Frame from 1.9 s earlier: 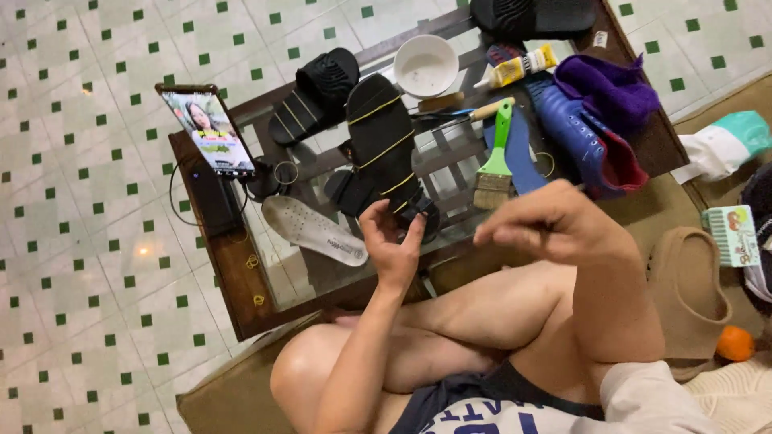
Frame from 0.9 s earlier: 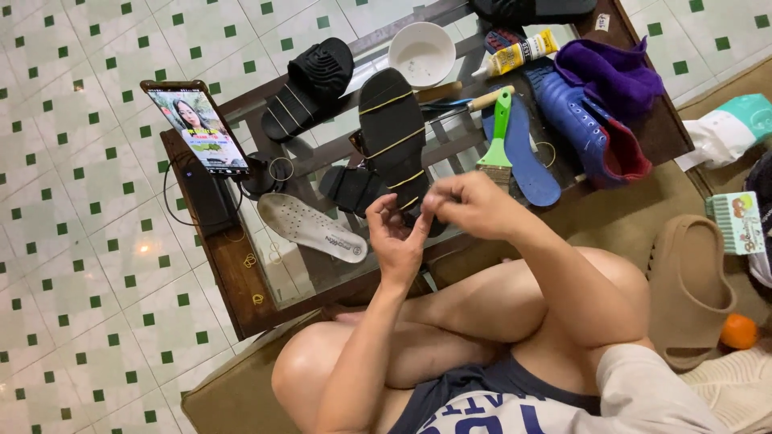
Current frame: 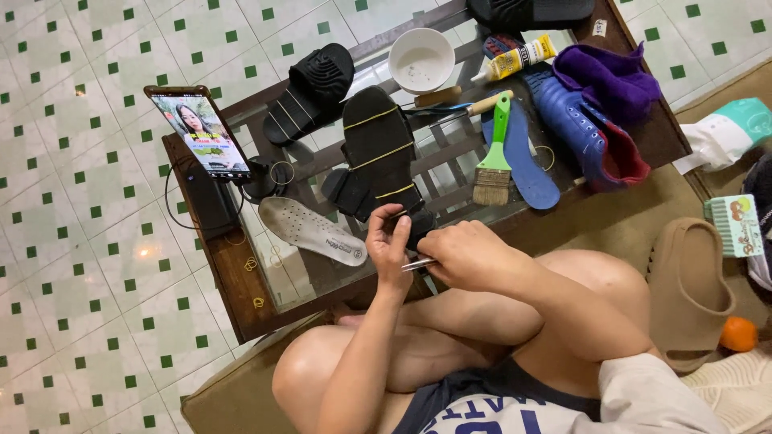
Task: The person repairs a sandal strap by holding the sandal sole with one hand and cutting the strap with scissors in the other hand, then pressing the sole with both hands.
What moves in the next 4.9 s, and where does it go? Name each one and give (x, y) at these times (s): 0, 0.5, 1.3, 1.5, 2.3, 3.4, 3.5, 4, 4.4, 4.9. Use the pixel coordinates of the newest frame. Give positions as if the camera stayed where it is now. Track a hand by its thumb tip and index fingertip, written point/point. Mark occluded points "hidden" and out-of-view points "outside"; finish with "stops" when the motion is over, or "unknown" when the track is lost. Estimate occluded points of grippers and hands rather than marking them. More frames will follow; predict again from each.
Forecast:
black sandal with yellow rubber bands: (380, 160) (381, 166) (392, 179) (392, 179) (398, 175) (383, 178) (381, 176) (385, 177) (381, 166) (389, 174)
small metal scissors: (419, 264) (449, 200) (427, 205) (428, 205) (435, 198) (450, 171) (451, 170) (475, 39) (413, 198) (416, 229)
right hand: (433, 263)/(441, 261) (430, 208)/(437, 210) (423, 212)/(433, 215) (423, 214)/(435, 216) (425, 216)/(435, 216) (436, 180)/(433, 184) (439, 181)/(433, 182) (472, 102)/(440, 70) (413, 209)/(415, 210) (417, 221)/(415, 224)

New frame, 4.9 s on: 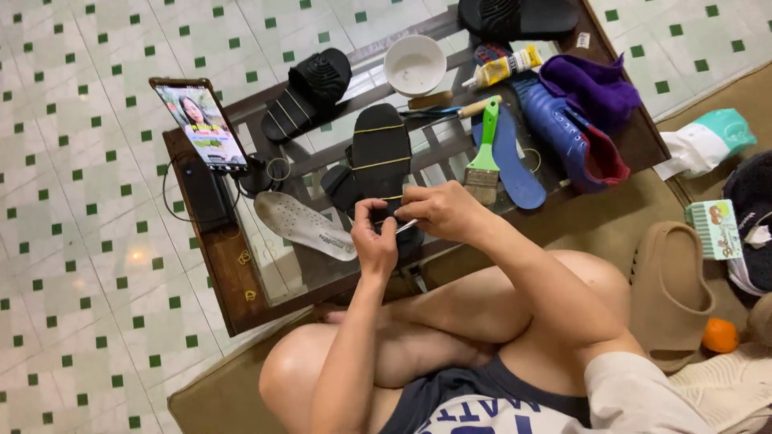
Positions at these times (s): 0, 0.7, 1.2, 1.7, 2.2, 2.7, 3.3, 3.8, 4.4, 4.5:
black sandal with yellow rubber bands: (381, 172) (382, 168) (377, 165) (384, 167) (393, 166) (394, 166) (397, 174) (394, 177) (402, 182) (403, 184)
small metal scissors: (407, 225) (408, 232) (413, 220) (417, 208) (419, 221) (415, 225) (413, 235) stops
left hand: (391, 223)/(386, 208) (396, 216)/(393, 208) (382, 212)/(388, 207) (388, 221)/(388, 209) (394, 220)/(391, 208) (397, 216)/(393, 202) (393, 220)/(396, 216) (393, 224)/(394, 223) stops
right hand: (407, 218)/(405, 221) (403, 208)/(400, 204) (420, 182)/(412, 180) (414, 216)/(403, 206) (415, 209)/(408, 208) (413, 205)/(412, 199) (415, 210)/(410, 203) (415, 214)/(409, 207) (419, 217)/(416, 211) (421, 219)/(420, 216)

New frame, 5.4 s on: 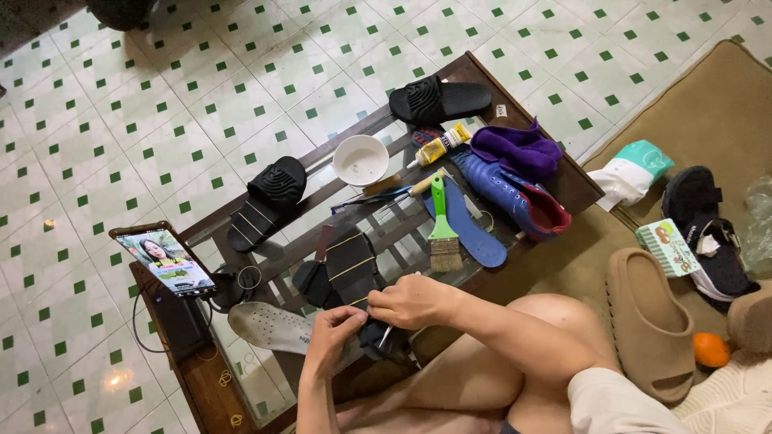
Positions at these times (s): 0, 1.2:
small metal scissors: (386, 335) (379, 320)
right hand: (384, 311)/(375, 305) (389, 322)/(386, 318)

